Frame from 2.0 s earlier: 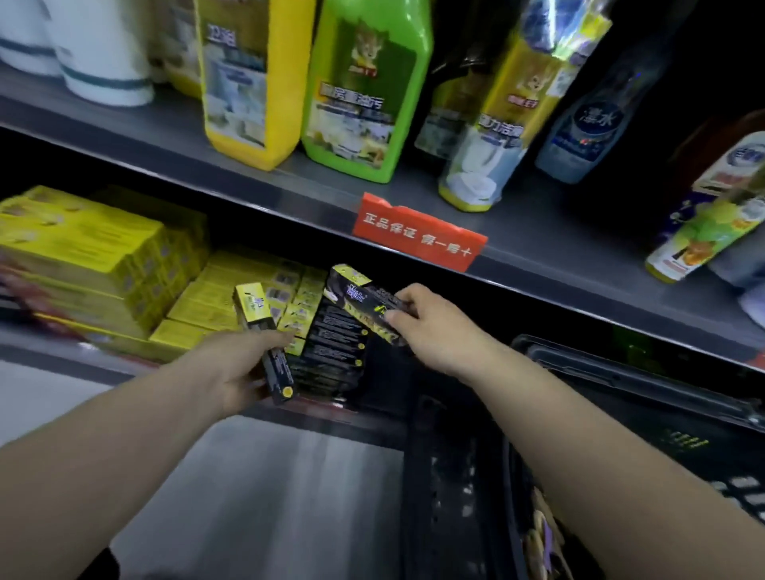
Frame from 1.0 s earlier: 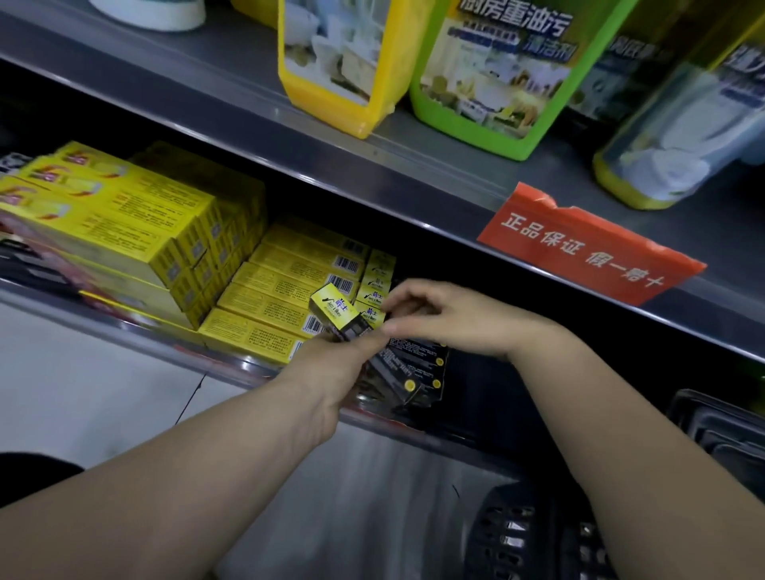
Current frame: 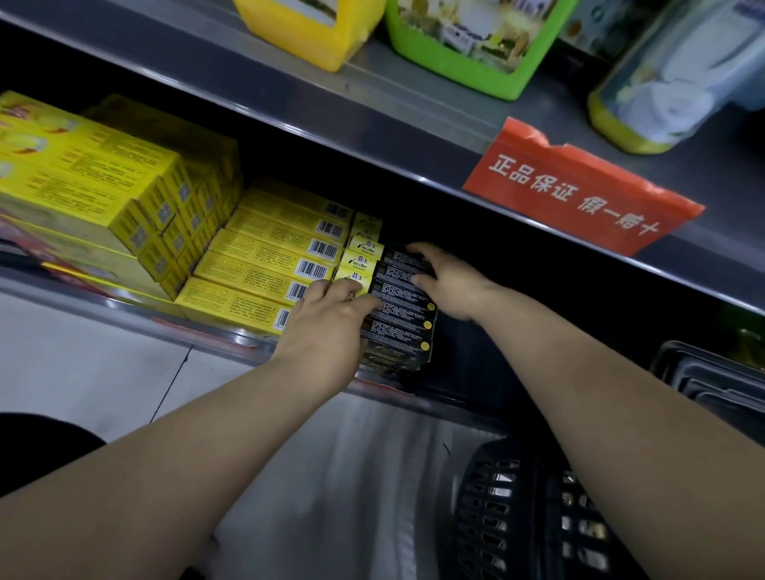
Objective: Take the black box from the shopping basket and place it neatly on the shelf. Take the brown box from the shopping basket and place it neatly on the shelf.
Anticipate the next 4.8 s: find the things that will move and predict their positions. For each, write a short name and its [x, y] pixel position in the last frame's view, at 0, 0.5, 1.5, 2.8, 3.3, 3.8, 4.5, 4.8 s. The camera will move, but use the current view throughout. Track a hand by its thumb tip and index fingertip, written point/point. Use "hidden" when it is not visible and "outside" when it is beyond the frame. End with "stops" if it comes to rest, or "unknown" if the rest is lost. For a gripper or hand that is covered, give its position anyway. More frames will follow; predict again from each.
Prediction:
brown shoe polish box: hidden hidden outside [745, 512] [741, 519] outside outside [582, 467]
brown shoe polish box: hidden hidden outside outside outside outside outside [711, 506]
black plastic shopping basket: [628, 490] [628, 490] [628, 490] [628, 490] [628, 490] [628, 490] [628, 490] outside
left hand: [363, 327]/[384, 282] [499, 349]/[511, 333] outside outside/[729, 475] outside/[720, 469] outside/[748, 470] outside/[710, 433] outside/[610, 382]
right hand: [410, 272]/[405, 242] [504, 333]/[492, 301] [646, 573]/[627, 531] [671, 557]/[639, 510] [539, 516]/[531, 478] outside outside [640, 478]/[609, 434]

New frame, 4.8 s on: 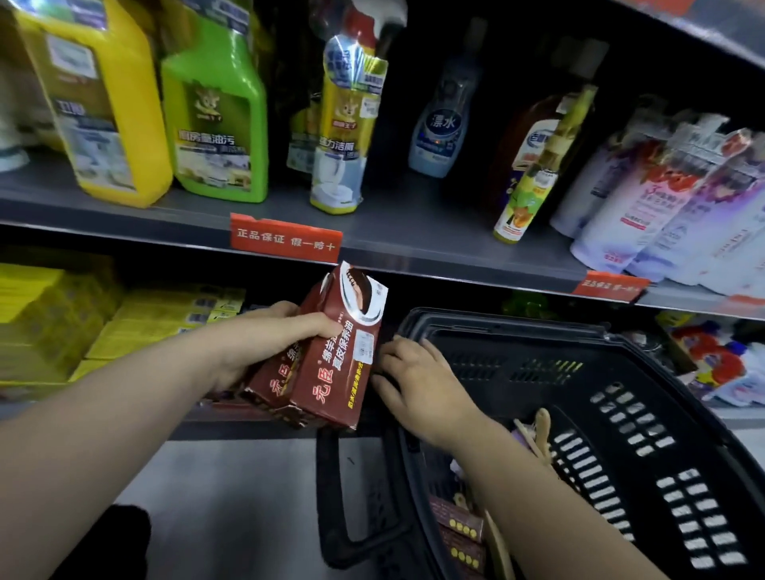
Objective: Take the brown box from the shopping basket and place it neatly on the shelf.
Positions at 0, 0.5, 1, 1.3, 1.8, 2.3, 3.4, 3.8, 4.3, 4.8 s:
brown shoe polish box: [287, 353] [273, 368] [236, 351] [244, 355] [255, 350] [277, 349] [335, 355] [328, 363] [310, 355] [310, 355]
brown shoe polish box: [338, 349] [315, 354] [350, 342] [331, 362] [323, 381] stops
black plastic shopping basket: [580, 454] [523, 429] [523, 429] [523, 429] [523, 429] [523, 429] [523, 429] [523, 429] [523, 429] [636, 511]
left hand: [345, 331]/[328, 323] [325, 344]/[305, 327] [246, 321]/[236, 323] [249, 338]/[241, 324] [261, 333]/[253, 315] [282, 334]/[273, 310] [268, 339]/[272, 321] [280, 344]/[285, 332] [414, 363]/[420, 351] [542, 477]/[508, 474]
right hand: [371, 375]/[369, 364] [312, 319]/[334, 291] [366, 318]/[374, 320] [359, 366]/[360, 343] [357, 387]/[341, 369] [352, 392]/[348, 370] [345, 355]/[345, 335] [340, 394]/[334, 351] [402, 360]/[398, 341] [517, 494]/[516, 488]

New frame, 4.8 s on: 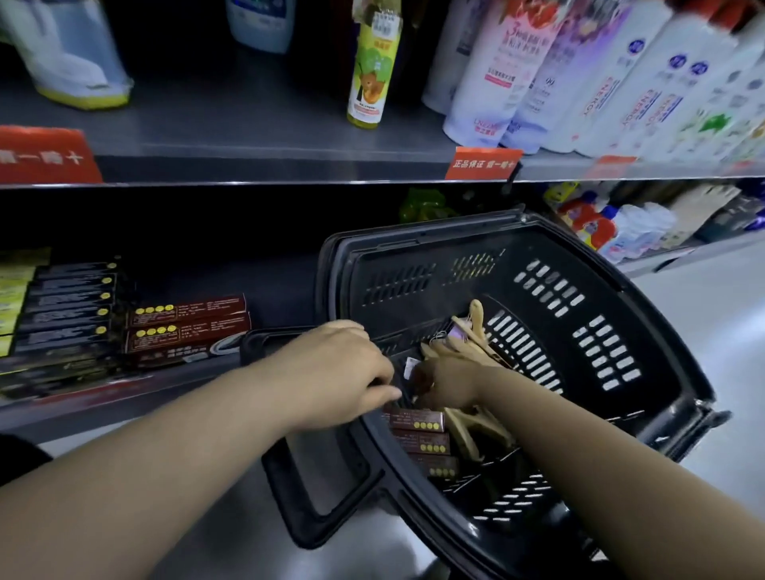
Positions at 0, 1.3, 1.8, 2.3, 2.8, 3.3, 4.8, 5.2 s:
brown shoe polish box: [414, 420] [380, 342] [354, 318] [350, 319] [370, 325] [389, 351] [319, 288] [262, 322]
brown shoe polish box: [421, 444] [421, 444] [421, 444] [364, 419] [439, 323] [442, 364] [351, 275] [193, 364]
brown shoe polish box: [433, 466] [433, 466] [433, 466] [433, 466] [433, 466] [433, 466] [405, 373] [380, 340]
black plastic shopping basket: [508, 389] [470, 389] stops
left hand: [408, 386]/[380, 391] [406, 285]/[349, 275] [385, 289]/[383, 276] [370, 290]/[374, 285] [392, 290]/[389, 288] [431, 276]/[404, 310] [387, 281]/[351, 250] [339, 289]/[294, 261]
right hand: [412, 399]/[414, 392] [370, 359]/[388, 340] unknown

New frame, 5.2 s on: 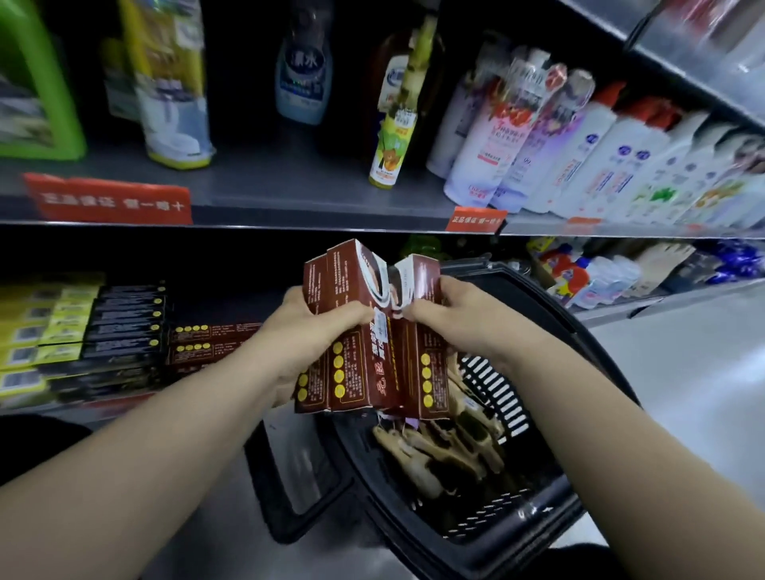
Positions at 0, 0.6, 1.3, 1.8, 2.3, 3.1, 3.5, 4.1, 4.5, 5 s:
brown shoe polish box: [316, 335] [90, 353] outside [40, 336] [64, 332] [116, 343] [104, 326] [118, 324] [158, 343] [229, 270]
brown shoe polish box: [361, 325] [127, 353] [36, 337] [93, 324] [122, 322] [256, 296] [231, 295] [208, 301] [219, 299] [219, 299]
brown shoe polish box: [420, 337] [253, 347] [237, 288] [223, 318] [215, 316] stops
left hand: [380, 311]/[340, 291] [178, 361]/[177, 309] [74, 326]/[48, 307] [117, 307]/[83, 298] [140, 305]/[123, 302] [143, 309]/[138, 324] [115, 293]/[114, 294] [133, 297]/[124, 295] [179, 321]/[159, 300] [164, 323]/[164, 299]
right hand: [396, 302]/[399, 291] [230, 299]/[233, 264] [228, 280]/[245, 277] [223, 319]/[249, 308] [223, 331]/[224, 292] [257, 268]/[264, 270] [237, 288]/[238, 267] [200, 322]/[192, 267] [177, 340]/[168, 305] [251, 268]/[247, 248]

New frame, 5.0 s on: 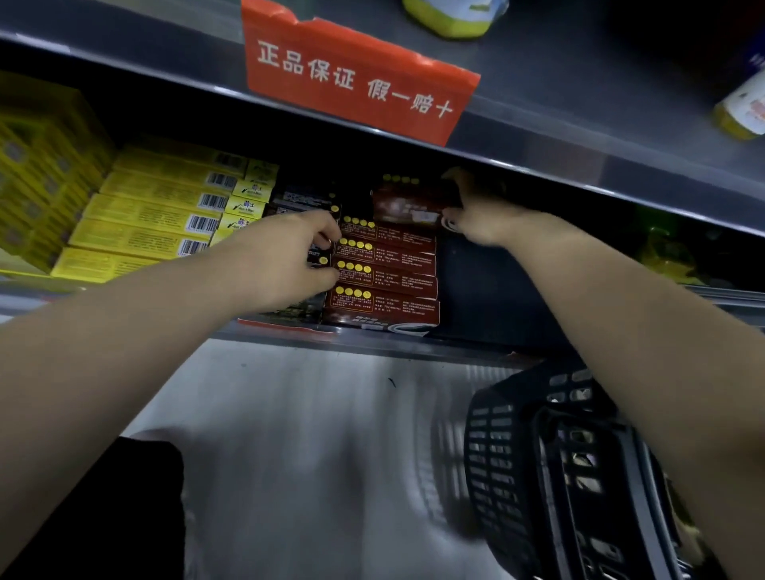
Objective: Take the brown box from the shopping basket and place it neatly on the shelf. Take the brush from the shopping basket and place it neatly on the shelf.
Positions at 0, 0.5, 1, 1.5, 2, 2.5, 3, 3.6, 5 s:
brown shoe polish box: [412, 201] [381, 213] [391, 217] stops
black plastic shopping basket: [639, 454] [639, 454] [639, 454] outside outside outside outside outside outside
left hand: [343, 270]/[345, 233] [359, 263]/[362, 240] [512, 306]/[524, 284] [719, 487]/[671, 460] [745, 492]/[712, 468] [700, 478]/[691, 445] outside outside outside
right hand: [442, 207]/[440, 175] [393, 222]/[389, 201] [497, 261]/[486, 234] [712, 487]/[701, 483] [681, 458]/[671, 430] [678, 452]/[689, 432] outside [641, 577]/[642, 519] outside

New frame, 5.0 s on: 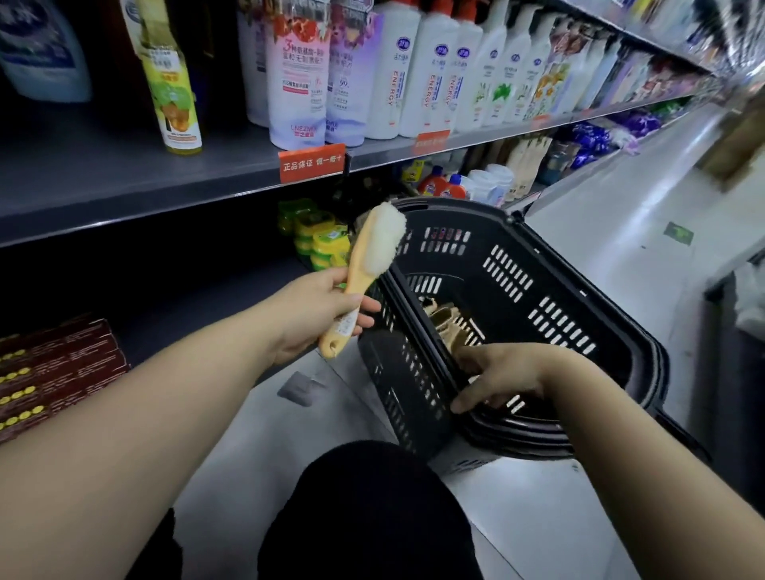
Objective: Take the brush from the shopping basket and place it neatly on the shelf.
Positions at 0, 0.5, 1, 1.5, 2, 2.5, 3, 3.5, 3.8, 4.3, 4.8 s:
black plastic shopping basket: [508, 335] [400, 300] stops
wooden brush with white and brown bristles: [363, 277] [367, 265] [347, 281] [346, 272] [331, 272] [326, 262] [322, 266] [324, 264] [323, 259] [330, 272] [331, 272]
wooden brush with black bristles: hidden hidden hidden [354, 297] [342, 291] [339, 279] [336, 285] [339, 283] [340, 276] [348, 286] [347, 289]
wooden brush with brown bristles: hidden hidden hidden hidden hidden [363, 283] [357, 286] [361, 281] [365, 272] [369, 269] [362, 268]
wooden brush with black bristles: hidden hidden hidden [364, 351] [364, 351] [364, 351] [364, 351] [359, 323] [383, 262] [369, 255] [372, 252]
left hand: [358, 297]/[372, 277] [359, 277]/[375, 271] [341, 289]/[352, 282] [373, 284]/[361, 289] [351, 296]/[347, 299] [358, 279]/[356, 286] [349, 309]/[343, 302] [359, 305]/[352, 298] [360, 292]/[359, 296] [372, 297]/[375, 302] [381, 294]/[388, 295]
right hand: [447, 408]/[443, 376] [417, 352]/[404, 370] [333, 356]/[331, 340] [371, 268]/[371, 260] [347, 356]/[370, 333] [372, 271]/[370, 265] [359, 377]/[375, 347] [369, 336]/[364, 326] [421, 249]/[404, 252] [383, 243]/[366, 248] [387, 258]/[355, 271]

